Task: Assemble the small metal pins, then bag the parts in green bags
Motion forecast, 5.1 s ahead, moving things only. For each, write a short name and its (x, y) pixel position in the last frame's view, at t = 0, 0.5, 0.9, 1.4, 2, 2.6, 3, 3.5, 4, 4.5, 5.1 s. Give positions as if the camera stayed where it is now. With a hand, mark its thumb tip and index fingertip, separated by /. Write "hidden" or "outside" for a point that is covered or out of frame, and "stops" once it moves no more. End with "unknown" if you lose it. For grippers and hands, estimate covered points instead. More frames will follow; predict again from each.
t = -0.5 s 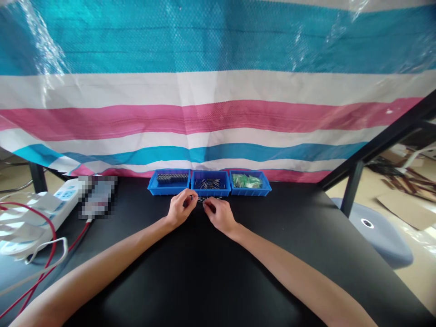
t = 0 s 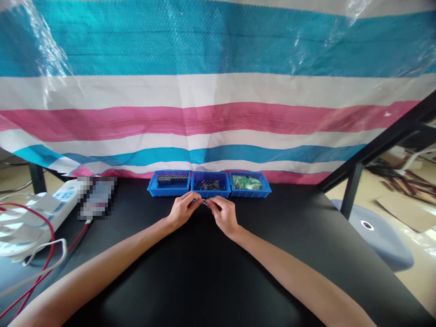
right hand: (209, 201)/(206, 205) (203, 207)/(204, 215) (218, 197)/(213, 202) (211, 203)/(210, 203) (208, 206)/(209, 206) (208, 206)/(209, 207) (209, 205)/(209, 207) (208, 204)/(208, 205) (209, 203)/(207, 204) (214, 202)/(211, 199) (209, 202)/(207, 202)

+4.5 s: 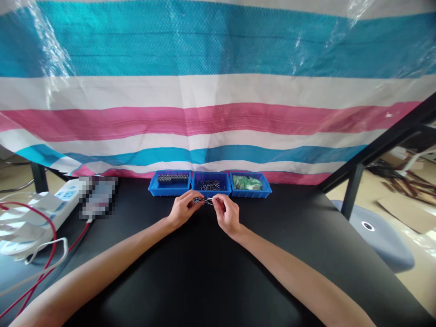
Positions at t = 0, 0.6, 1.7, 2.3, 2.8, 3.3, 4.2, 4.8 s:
right hand: (215, 201)/(212, 199) (210, 202)/(208, 202) (210, 201)/(210, 200) (210, 201)/(209, 200) (206, 203)/(205, 204) (206, 204)/(205, 207) (207, 205)/(203, 202) (206, 205)/(207, 210)

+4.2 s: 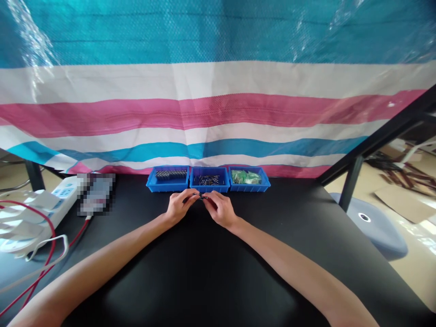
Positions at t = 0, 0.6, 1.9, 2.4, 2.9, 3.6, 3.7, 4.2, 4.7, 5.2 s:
left hand: (197, 197)/(198, 193) (196, 196)/(198, 194) (190, 193)/(196, 191) stops
right hand: (205, 200)/(201, 197) (204, 200)/(205, 205) (203, 202)/(206, 209) stops

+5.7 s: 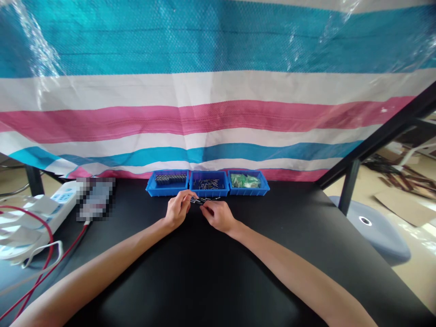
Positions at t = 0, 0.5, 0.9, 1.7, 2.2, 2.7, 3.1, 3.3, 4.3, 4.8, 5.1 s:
right hand: (202, 207)/(206, 214) (202, 207)/(205, 214) (202, 208)/(205, 214) (202, 207)/(206, 214) (202, 207)/(206, 214) (202, 207)/(206, 214) (203, 205)/(206, 212) (205, 203)/(205, 207) (205, 202)/(202, 203) stops

